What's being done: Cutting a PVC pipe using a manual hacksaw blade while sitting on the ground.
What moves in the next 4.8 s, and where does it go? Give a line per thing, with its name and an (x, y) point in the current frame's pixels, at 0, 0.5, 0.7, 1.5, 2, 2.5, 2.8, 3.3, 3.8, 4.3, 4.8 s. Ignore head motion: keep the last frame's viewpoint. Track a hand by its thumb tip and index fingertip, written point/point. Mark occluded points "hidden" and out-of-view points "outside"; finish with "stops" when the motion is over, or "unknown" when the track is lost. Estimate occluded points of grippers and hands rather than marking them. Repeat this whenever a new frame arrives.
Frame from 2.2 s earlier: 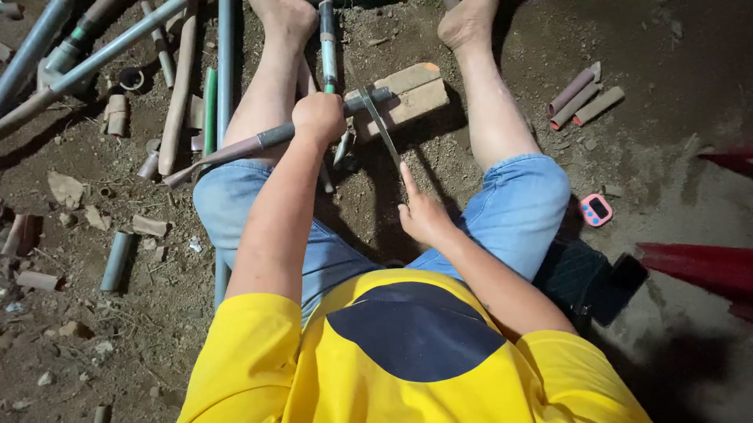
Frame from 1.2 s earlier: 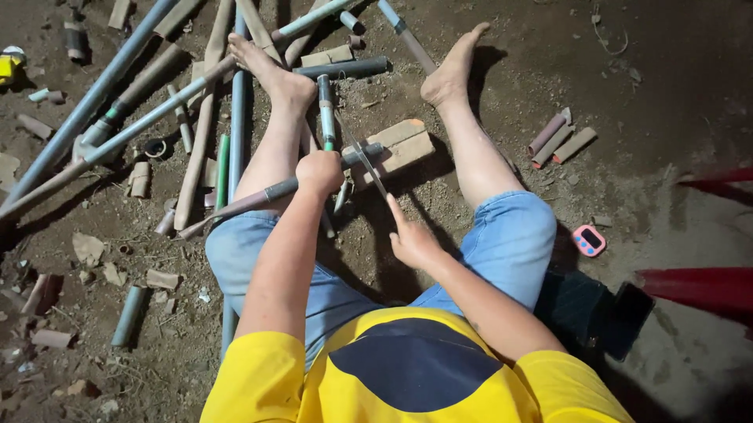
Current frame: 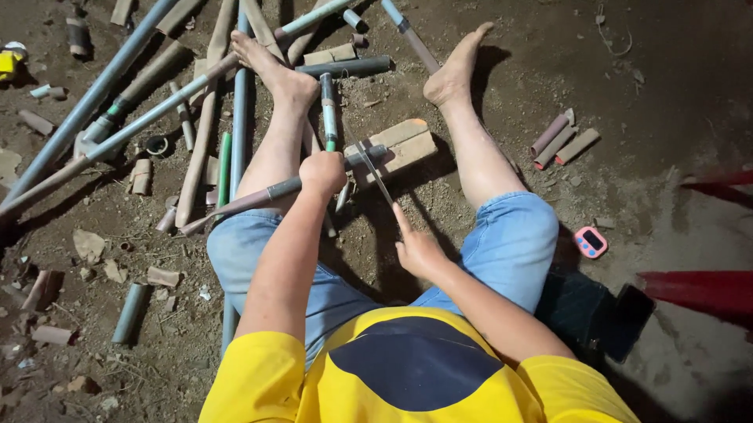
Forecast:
hacksaw blade: (373, 170) (366, 157) (376, 171) (362, 149) (372, 164) (381, 181) (364, 152) (364, 150) (367, 158) (374, 171) (377, 175)
right hand: (399, 246)/(398, 202) (390, 233)/(388, 189) (398, 248)/(398, 204) (386, 228)/(385, 184) (396, 240)/(395, 195) (406, 260)/(405, 212) (388, 231)/(387, 187) (394, 226)/(388, 186) (396, 236)/(388, 192) (402, 248)/(394, 203) (409, 253)/(399, 209)

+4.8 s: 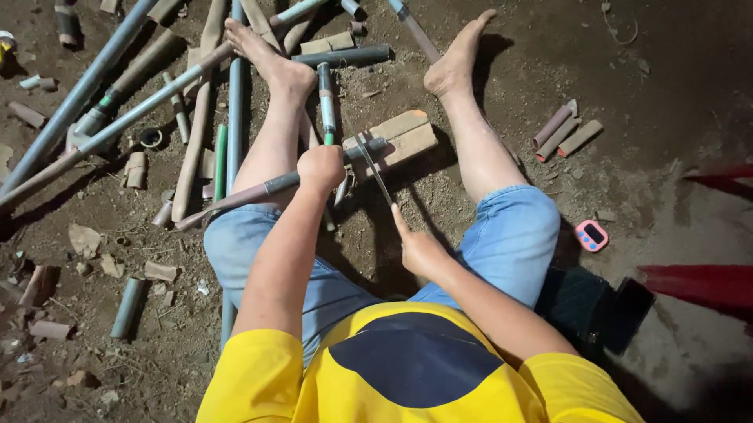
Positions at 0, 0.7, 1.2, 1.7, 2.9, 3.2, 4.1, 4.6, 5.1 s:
hacksaw blade: (374, 168) (365, 151) (373, 165) (377, 174) (375, 169) (355, 131) (371, 162) (374, 170) (391, 153)
gray and brown PVC pipe with green branch: (281, 182) (279, 178) (281, 180) (281, 183) (282, 183) (280, 182) (279, 183) (280, 183) (299, 158)
right hand: (407, 247)/(397, 203) (396, 230)/(388, 187) (404, 241)/(397, 198) (409, 250)/(403, 208) (401, 243)/(402, 204) (386, 216)/(385, 172) (395, 241)/(394, 195) (401, 247)/(402, 203) (413, 231)/(416, 187)

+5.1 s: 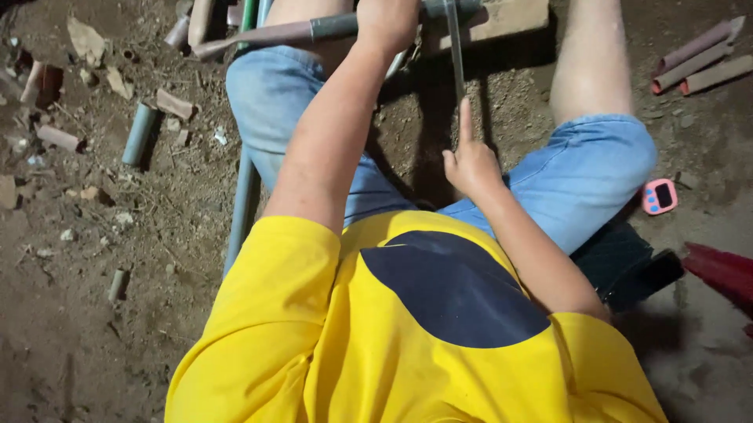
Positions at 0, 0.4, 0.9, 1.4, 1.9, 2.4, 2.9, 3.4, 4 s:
hacksaw blade: (455, 47) (435, 28) (435, 37) (436, 44) (437, 37) (443, 62) (442, 64) (440, 47) (439, 56)
gray and brown PVC pipe with green branch: (335, 26) (316, 33) (315, 46) (307, 42) (305, 35) (318, 51) stops
right hand: (452, 151)/(473, 100) (435, 116)/(451, 59) (432, 130)/(449, 76) (435, 145)/(452, 84) (439, 145)/(456, 89) (446, 166)/(458, 111) (445, 167)/(457, 113) (448, 145)/(456, 95) (448, 154)/(454, 105)

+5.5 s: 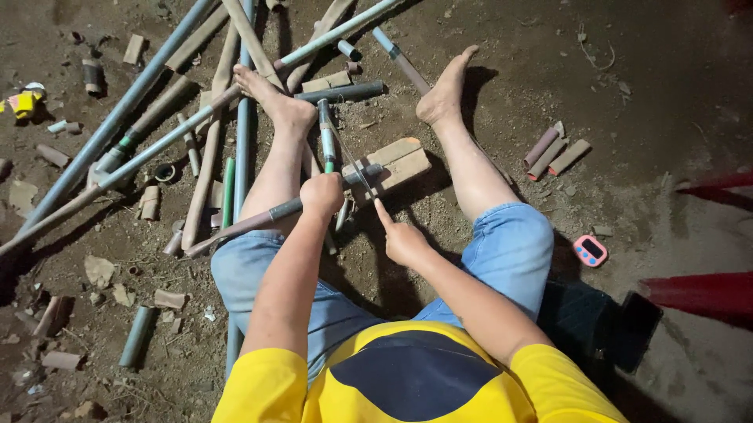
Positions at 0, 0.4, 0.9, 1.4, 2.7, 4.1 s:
hacksaw blade: (355, 168) (371, 190) (374, 196) (373, 192) (373, 190) (359, 165)
right hand: (390, 236)/(380, 200) (406, 258)/(395, 221) (410, 264)/(398, 227) (409, 260)/(396, 222) (408, 257)/(397, 219) (393, 236)/(383, 193)

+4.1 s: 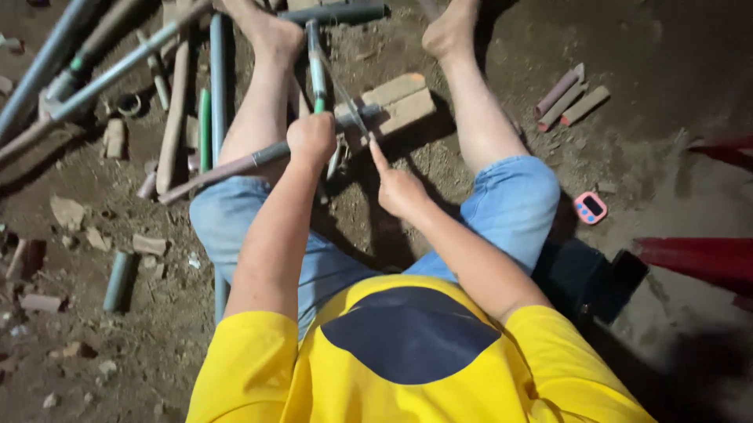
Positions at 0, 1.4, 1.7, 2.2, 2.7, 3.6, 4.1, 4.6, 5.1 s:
hacksaw blade: (349, 102) (368, 125) (357, 98) (345, 101) (351, 117) (356, 136) (341, 111) (335, 97) (341, 99)
right hand: (387, 183)/(377, 136) (407, 207)/(397, 162) (396, 176)/(377, 126) (387, 183)/(373, 136) (390, 191)/(379, 152) (390, 212)/(378, 172) (383, 189)/(369, 146) (376, 178)/(365, 136) (382, 181)/(374, 135)

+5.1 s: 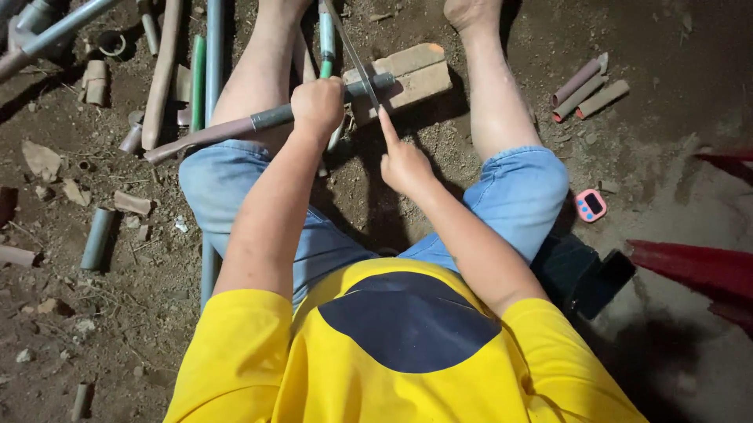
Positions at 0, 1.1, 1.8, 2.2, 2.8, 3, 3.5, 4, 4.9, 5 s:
hacksaw blade: (358, 62) (366, 83) (372, 70) (376, 96) (372, 110) (357, 70) (358, 75) (366, 92) (364, 93) (374, 115)
right hand: (391, 157)/(388, 106) (396, 173)/(395, 125) (391, 156)/(389, 104) (404, 183)/(404, 138) (398, 191)/(398, 151) (380, 153)/(380, 108) (386, 159)/(384, 115) (395, 175)/(394, 132) (387, 177)/(388, 134) (396, 198)/(399, 158)

